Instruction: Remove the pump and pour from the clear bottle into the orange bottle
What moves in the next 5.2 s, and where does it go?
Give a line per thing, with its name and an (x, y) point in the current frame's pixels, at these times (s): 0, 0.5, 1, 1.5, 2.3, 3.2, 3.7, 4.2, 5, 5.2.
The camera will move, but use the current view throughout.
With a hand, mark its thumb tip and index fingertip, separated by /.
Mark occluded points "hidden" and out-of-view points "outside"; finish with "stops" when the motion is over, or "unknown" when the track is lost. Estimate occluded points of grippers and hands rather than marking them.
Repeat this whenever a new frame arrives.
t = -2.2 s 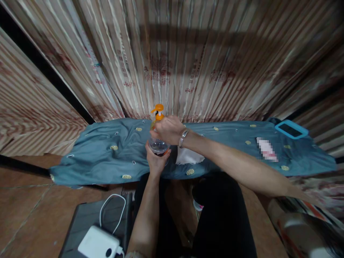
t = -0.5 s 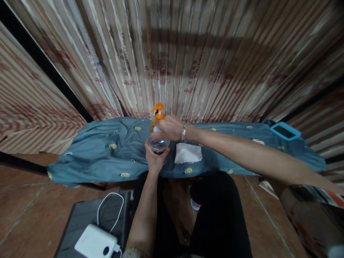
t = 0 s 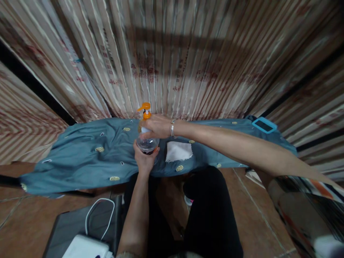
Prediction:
white bottle cap: (145, 130) (144, 130) (144, 129) (143, 131) (198, 146) (201, 148) (201, 148) (201, 148) hidden hidden
orange bottle: (142, 125) (142, 125) (142, 125) (142, 125) (142, 125) (142, 125) (158, 124) (179, 131) (180, 137) (180, 137)
orange pump with tube: (146, 112) (146, 112) (146, 112) (146, 112) (146, 112) (146, 112) (164, 103) (172, 108) (187, 117) (187, 116)
left hand: (157, 148)/(137, 138) (157, 148)/(136, 138) (158, 148)/(137, 138) (159, 148)/(138, 139) (159, 152)/(129, 142) (167, 174)/(163, 165) (169, 174)/(165, 165) (181, 153)/(164, 137) (184, 147)/(173, 138) (184, 148)/(174, 139)
right hand: (140, 136)/(143, 129) (138, 136)/(144, 129) (139, 134)/(146, 125) (148, 134)/(143, 130) (193, 142)/(195, 144) (143, 125)/(146, 113) (154, 113)/(157, 113) unknown

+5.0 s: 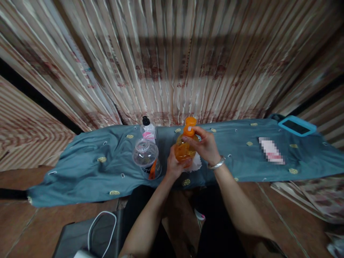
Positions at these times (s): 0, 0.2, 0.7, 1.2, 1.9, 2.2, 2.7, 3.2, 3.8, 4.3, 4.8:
orange pump with tube: (190, 128) (190, 129) (192, 128) (192, 128) (192, 126) (192, 127) (193, 127) (193, 127) (193, 126) (214, 106) (229, 93)
right hand: (181, 138)/(185, 133) (182, 140)/(183, 135) (186, 139)/(188, 132) (184, 140)/(187, 130) (185, 137)/(187, 131) (182, 139)/(190, 130) (182, 138)/(190, 131) (182, 138)/(190, 130) (182, 135)/(188, 132) (201, 121)/(205, 110) (211, 105)/(219, 98)

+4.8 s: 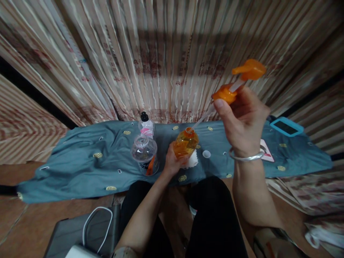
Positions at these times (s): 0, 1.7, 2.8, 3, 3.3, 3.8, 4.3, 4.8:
large clear plastic bottle: (146, 153) (146, 153) (146, 153) (146, 153) (146, 153) (144, 152) (146, 153) (172, 172)
orange pump with tube: (231, 90) (225, 146) (227, 149) stops
left hand: (189, 155)/(178, 143) (189, 155)/(177, 142) (191, 158)/(177, 141) (190, 161)/(175, 143) (174, 182)/(167, 172) (158, 161)/(136, 147) (157, 161)/(143, 153) (187, 186)/(175, 173)
right hand: (213, 101)/(220, 95) (220, 146)/(223, 147) (195, 156)/(193, 152) (182, 171)/(179, 167) (182, 176)/(178, 173) (169, 185)/(168, 184) (162, 189)/(162, 188) (191, 175)/(167, 179)

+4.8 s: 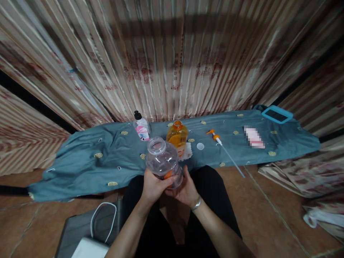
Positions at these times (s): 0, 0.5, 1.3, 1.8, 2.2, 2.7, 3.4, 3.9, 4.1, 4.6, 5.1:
large clear plastic bottle: (164, 163) (189, 159) (222, 151) (205, 156) (209, 152) (208, 151) (211, 154) (217, 156) (218, 156) (221, 160) (222, 160)
left hand: (178, 174)/(168, 164) (199, 177)/(186, 155) unknown
right hand: (183, 165)/(163, 171) (199, 166)/(184, 169) (233, 164)/(216, 159) (221, 165)/(211, 164) (223, 163)/(214, 161) (222, 162)/(216, 161) (226, 162)/(221, 162) (236, 168)/(233, 167) (240, 171)/(235, 171) (237, 183)/(236, 173) (235, 183)/(238, 170)

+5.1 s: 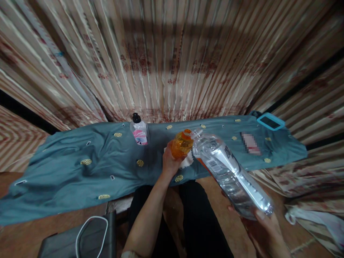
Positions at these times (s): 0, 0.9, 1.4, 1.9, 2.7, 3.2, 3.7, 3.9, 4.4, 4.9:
large clear plastic bottle: (230, 172) (236, 176) (234, 176) (233, 176) (235, 178) (235, 178) (232, 180) stops
right hand: (249, 202)/(245, 182) (254, 205)/(249, 184) (253, 202)/(250, 185) (254, 203)/(251, 186) (261, 210)/(253, 189) (262, 210)/(251, 188) (257, 214)/(249, 189) (257, 215)/(250, 189) (257, 216)/(252, 189) (258, 216)/(251, 192)

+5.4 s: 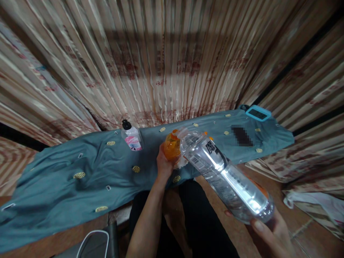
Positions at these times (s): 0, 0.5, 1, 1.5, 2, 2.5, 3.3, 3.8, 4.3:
right hand: (247, 208)/(244, 185) (247, 208)/(245, 185) (247, 208)/(244, 185) (247, 209)/(245, 185) (246, 209)/(245, 187) (246, 208)/(245, 185) (248, 210)/(247, 188) (251, 216)/(249, 186) unknown

